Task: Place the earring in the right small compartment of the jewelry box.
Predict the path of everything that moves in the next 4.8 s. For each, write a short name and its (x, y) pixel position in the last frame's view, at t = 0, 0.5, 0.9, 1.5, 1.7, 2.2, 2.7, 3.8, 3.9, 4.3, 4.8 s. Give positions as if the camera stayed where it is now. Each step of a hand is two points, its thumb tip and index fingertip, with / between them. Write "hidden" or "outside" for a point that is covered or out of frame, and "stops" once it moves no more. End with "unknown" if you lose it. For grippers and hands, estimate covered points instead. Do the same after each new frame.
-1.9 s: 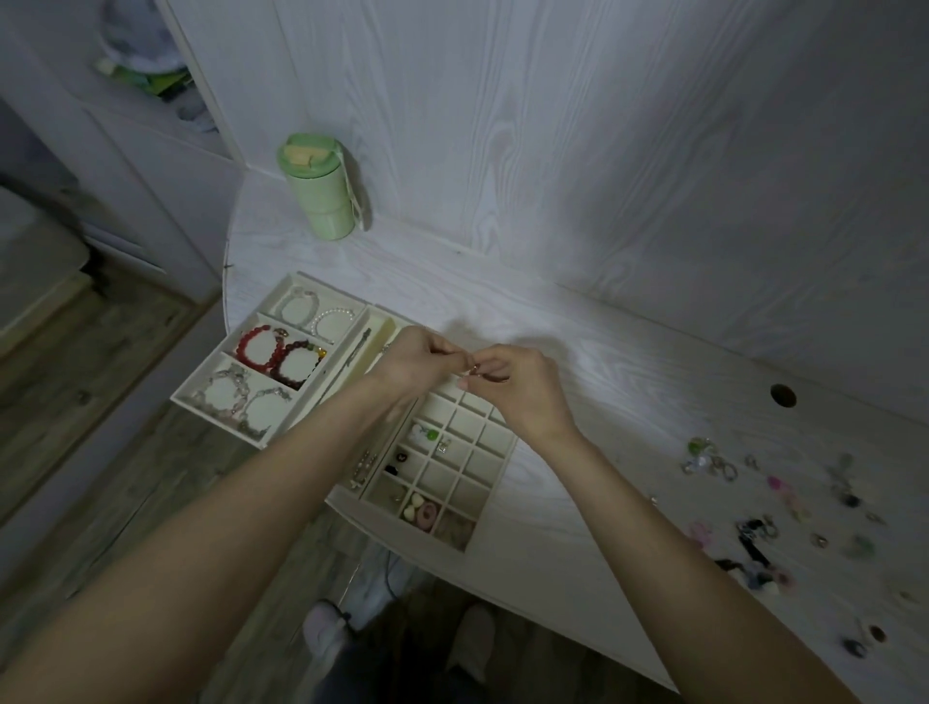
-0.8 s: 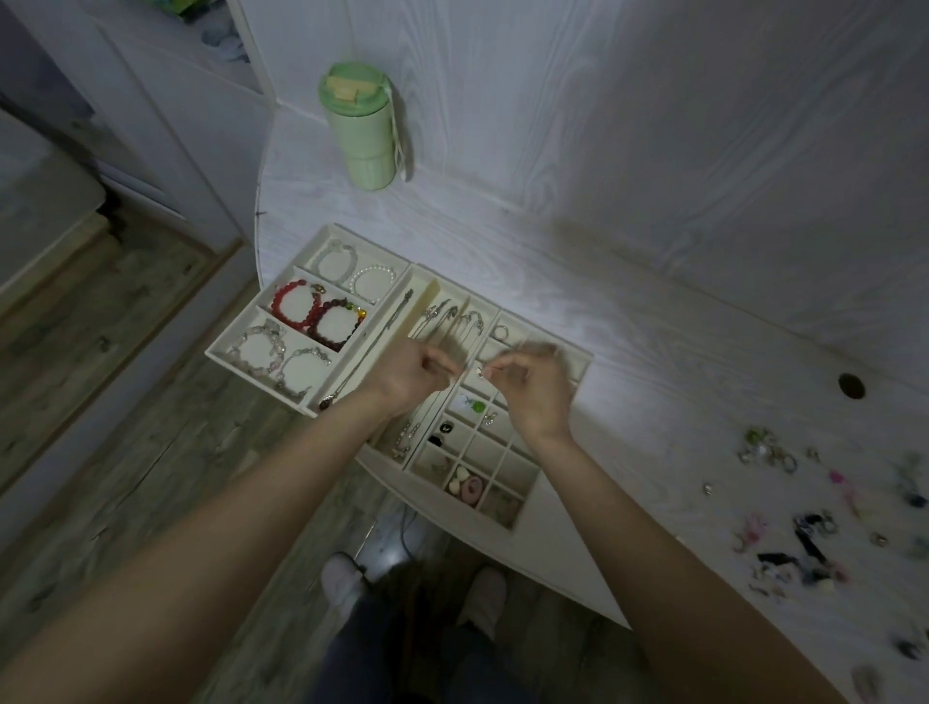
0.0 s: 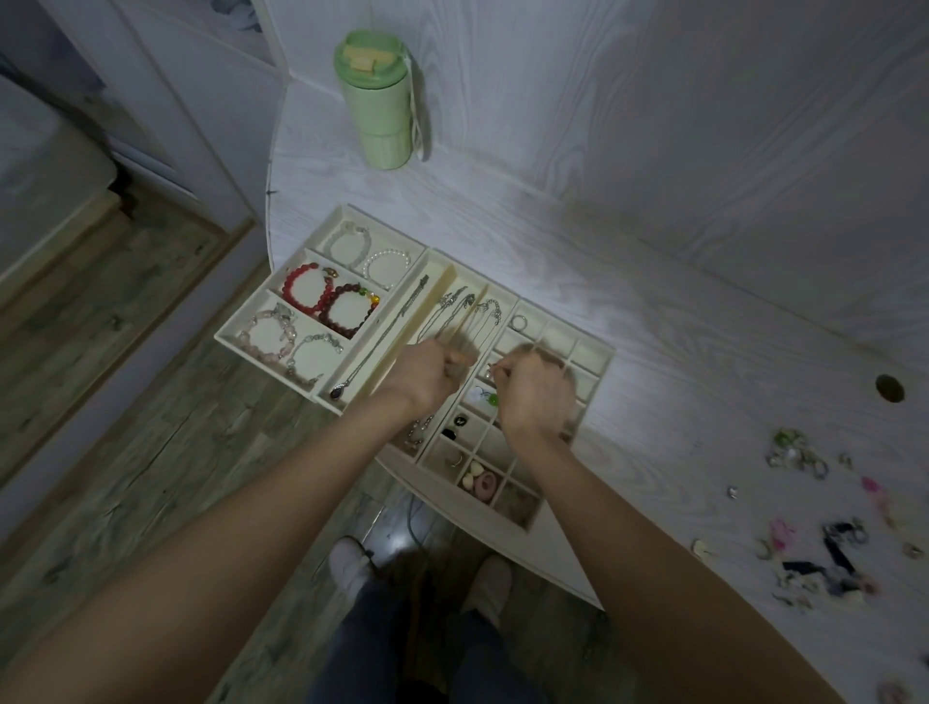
small silver earring: hidden hidden hidden (447, 370) (469, 368) (485, 360) (496, 362) (495, 375) stops
left hand: (448, 372)/(468, 364) (451, 371)/(466, 367) (453, 371)/(470, 355) (450, 380)/(478, 359) (466, 375)/(484, 358) (484, 359)/(495, 357) (473, 366)/(488, 351) (448, 374)/(485, 348) stops
right hand: (521, 368)/(503, 373) (516, 365)/(505, 363) (507, 357)/(507, 349) (494, 349)/(483, 339) (476, 369)/(465, 354) (485, 361)/(483, 343) (499, 350)/(494, 345) (521, 379)/(504, 383) (525, 381)/(504, 392) (522, 372)/(509, 387) (528, 376)/(514, 377)

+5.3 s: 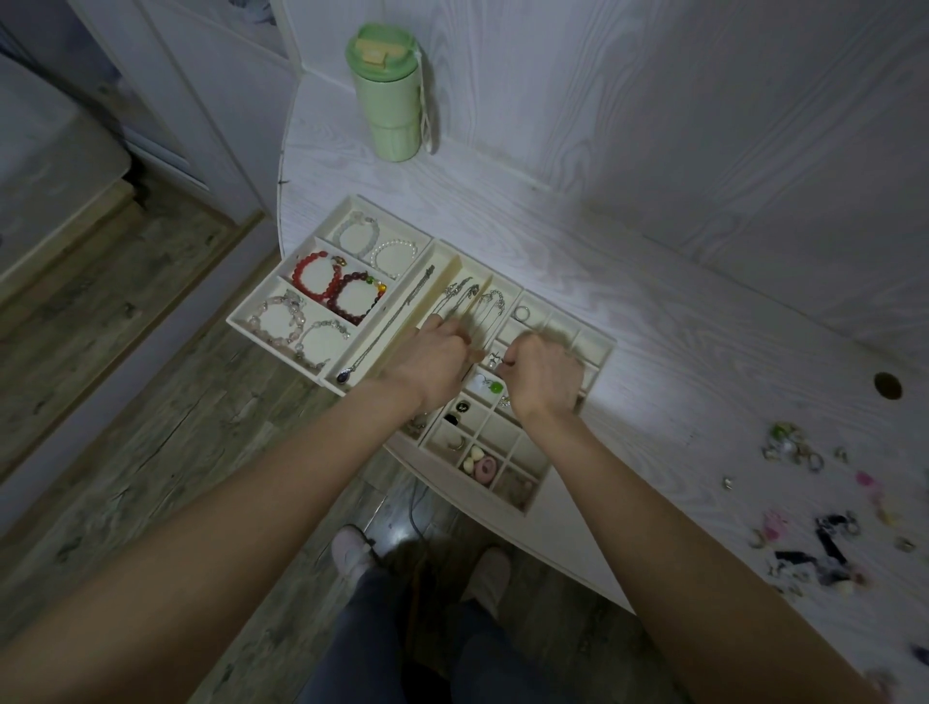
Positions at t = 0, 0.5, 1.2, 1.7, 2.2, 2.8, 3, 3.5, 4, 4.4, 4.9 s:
green bead and pale flower earring: (781, 433) (781, 433) (781, 433) (795, 434) (850, 435) (728, 407) (651, 402) (513, 360) (490, 378) (483, 390) (483, 388)
left hand: (458, 361)/(488, 339) (505, 364)/(528, 340) (778, 453)/(801, 434) (762, 421)/(766, 421) (862, 441)/(863, 433) (727, 401)/(730, 385) (640, 396)/(672, 389) (512, 369)/(524, 331) (500, 394)/(507, 375) (479, 390)/(486, 387) (474, 373)/(482, 375)
right hand: (515, 363)/(514, 371) (557, 347)/(553, 352) (832, 478)/(815, 436) (809, 465)/(797, 448) (846, 436)/(824, 414) (722, 410)/(723, 409) (647, 398)/(647, 391) (525, 351)/(522, 351) (491, 372)/(508, 385) (489, 398)/(486, 387) (495, 392)/(487, 387)

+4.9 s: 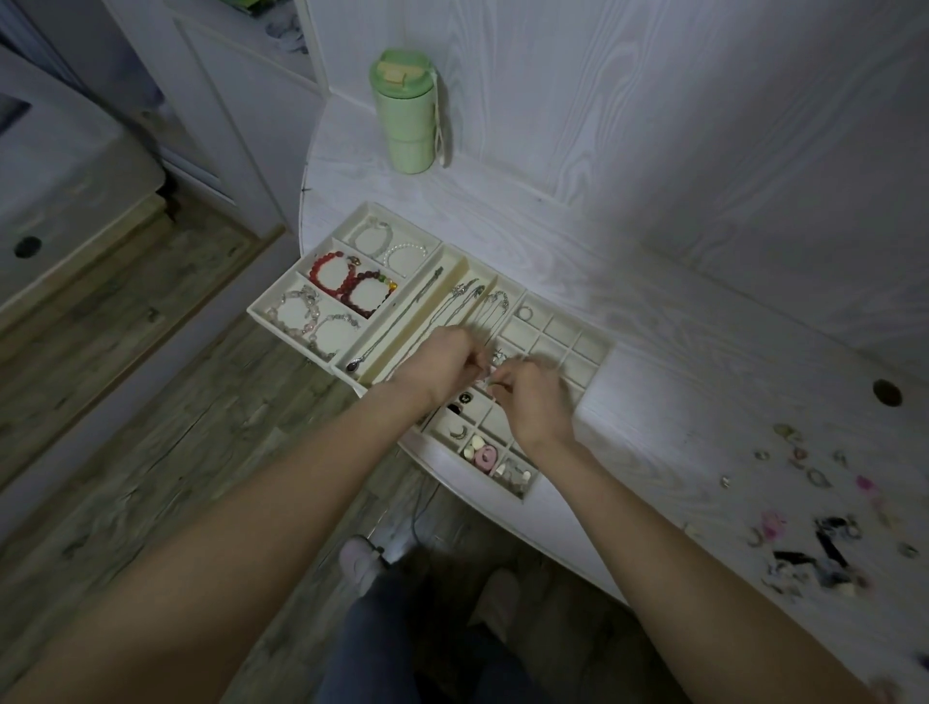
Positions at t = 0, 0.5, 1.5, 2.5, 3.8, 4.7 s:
black ribbon earring: (794, 559) (794, 559) (794, 559) (794, 559) (834, 545) (864, 463)
black ribbon earring with patterned charm: (829, 536) (829, 536) (829, 536) (829, 536) (855, 556) (872, 515)
left hand: (476, 363)/(484, 366) (480, 364)/(482, 362) (451, 378)/(483, 346) (567, 385)/(570, 376) (812, 525)/(813, 524) (842, 440)/(861, 449)
right hand: (496, 382)/(489, 379) (494, 386)/(499, 392) (510, 390)/(497, 391) (623, 398)/(611, 395) (848, 543)/(871, 549) (853, 467)/(855, 471)

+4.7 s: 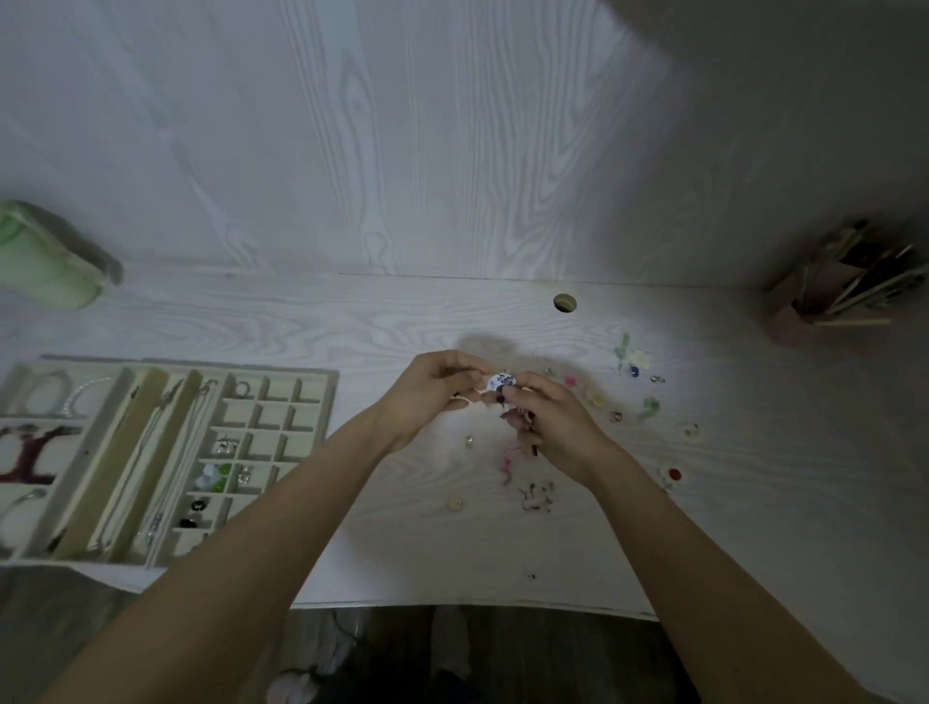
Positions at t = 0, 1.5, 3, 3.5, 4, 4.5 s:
black ribbon earring: (501, 383) (195, 518) (222, 515) (219, 523) (219, 525) (227, 527)
black ribbon earring with patterned charm: (521, 421) (303, 512) (276, 479) (271, 461) (275, 453) (282, 451)
left hand: (478, 375)/(492, 375) (204, 514)/(202, 513) (221, 514)/(234, 502) (203, 518)/(223, 496) (208, 525)/(233, 491) (213, 521)/(253, 477)
right hand: (503, 388)/(499, 393) (236, 507)/(240, 516) (251, 477)/(222, 481) (248, 459)/(216, 462) (253, 453)/(222, 452) (260, 450)/(231, 449)

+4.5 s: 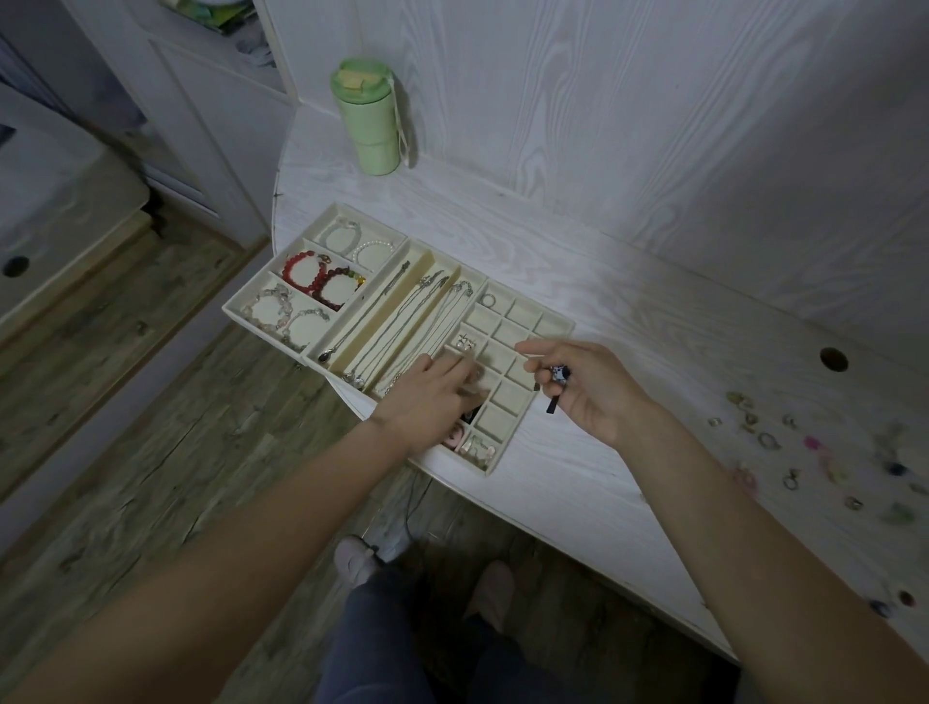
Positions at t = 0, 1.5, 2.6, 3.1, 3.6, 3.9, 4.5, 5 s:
black ribbon earring with patterned charm: (559, 376) (556, 390) (566, 403) (568, 398) (567, 396) (560, 393) (562, 381) (603, 386)
left hand: (456, 403)/(494, 383) (482, 389)/(466, 380) (477, 390)/(470, 392) (460, 391)/(458, 383) (467, 416)/(488, 393) (464, 399)/(489, 379) (547, 379)/(548, 382) (586, 372)/(592, 383)
right hand: (540, 366)/(515, 353) (536, 378)/(512, 370) (546, 389)/(522, 381) (548, 385)/(524, 377) (546, 383)/(524, 375) (543, 373)/(516, 361) (551, 350)/(523, 347) (613, 373)/(600, 381)

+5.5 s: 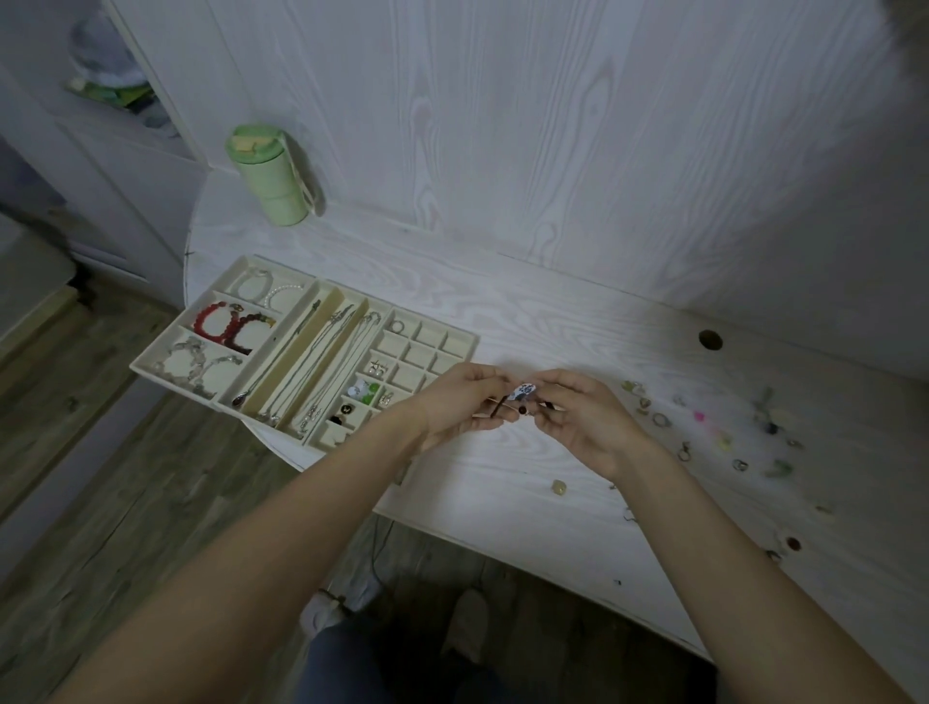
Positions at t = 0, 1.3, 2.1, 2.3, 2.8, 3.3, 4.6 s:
black ribbon earring with patterned charm: (521, 395) (390, 402) (375, 424) stops
left hand: (512, 387)/(528, 391) (379, 402)/(371, 411) (360, 413)/(368, 411) (358, 415)/(372, 410) (358, 408)/(367, 409) (354, 420)/(362, 416) (338, 438)/(371, 413)
right hand: (528, 389)/(522, 383) (414, 409)/(409, 407) (390, 421)/(393, 429) (389, 420)/(394, 426) (405, 416)/(390, 435) (402, 416)/(388, 417) (395, 422)/(383, 418)

